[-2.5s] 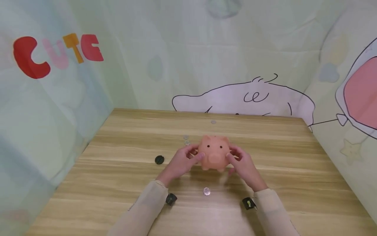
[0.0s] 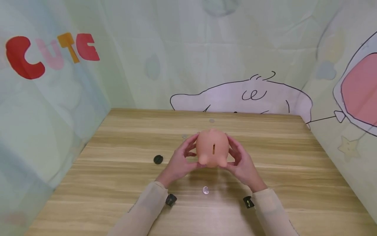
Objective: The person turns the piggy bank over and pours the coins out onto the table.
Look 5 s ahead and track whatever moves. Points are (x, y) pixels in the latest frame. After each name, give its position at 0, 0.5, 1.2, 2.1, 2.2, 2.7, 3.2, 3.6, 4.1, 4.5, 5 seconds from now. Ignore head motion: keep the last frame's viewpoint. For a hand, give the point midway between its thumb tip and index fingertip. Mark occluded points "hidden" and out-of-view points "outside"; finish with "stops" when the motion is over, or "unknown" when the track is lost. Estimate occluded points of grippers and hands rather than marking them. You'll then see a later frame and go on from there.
pink piggy bank: (213, 147) (212, 150) (211, 155) (211, 152) (212, 151) (212, 148) (212, 149) (209, 158) (211, 156) (213, 153) (215, 146)

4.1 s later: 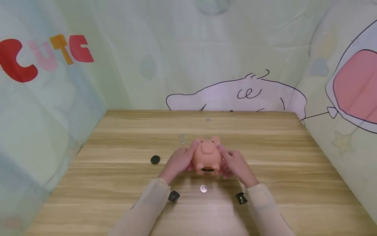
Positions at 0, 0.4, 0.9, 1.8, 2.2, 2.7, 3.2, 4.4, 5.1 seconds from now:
pink piggy bank: (207, 155) (209, 152) (211, 145) (210, 151) (208, 157) (208, 156) (208, 149) stops

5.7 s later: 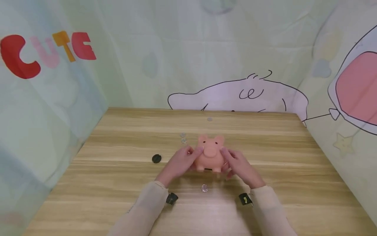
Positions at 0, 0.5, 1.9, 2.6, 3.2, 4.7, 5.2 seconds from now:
pink piggy bank: (210, 154) (209, 158) (211, 151) (207, 156) (210, 148) (211, 146) (210, 155)

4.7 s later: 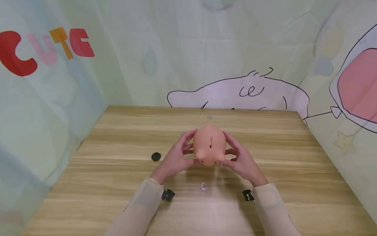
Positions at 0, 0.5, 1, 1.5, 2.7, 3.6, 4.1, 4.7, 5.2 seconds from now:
pink piggy bank: (210, 145) (209, 154) (207, 161) (207, 155) (210, 147) (210, 149) (209, 160) (210, 151) (210, 151)
left hand: (193, 145) (193, 152) (188, 155) (191, 152) (194, 147) (194, 149) (191, 154) (195, 148) (195, 150)
right hand: (213, 146) (211, 154) (212, 158) (210, 153) (212, 147) (211, 151) (213, 156) (213, 150) (213, 150)

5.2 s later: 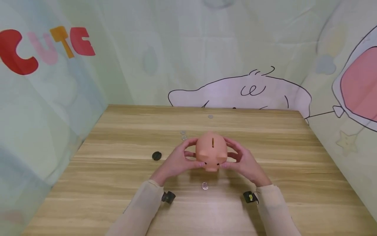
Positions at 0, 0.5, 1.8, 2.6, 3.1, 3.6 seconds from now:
left hand: (196, 150) (195, 148) (195, 145) (193, 149) (193, 142) (196, 148)
right hand: (214, 150) (214, 149) (214, 146) (214, 146) (211, 141) (211, 150)

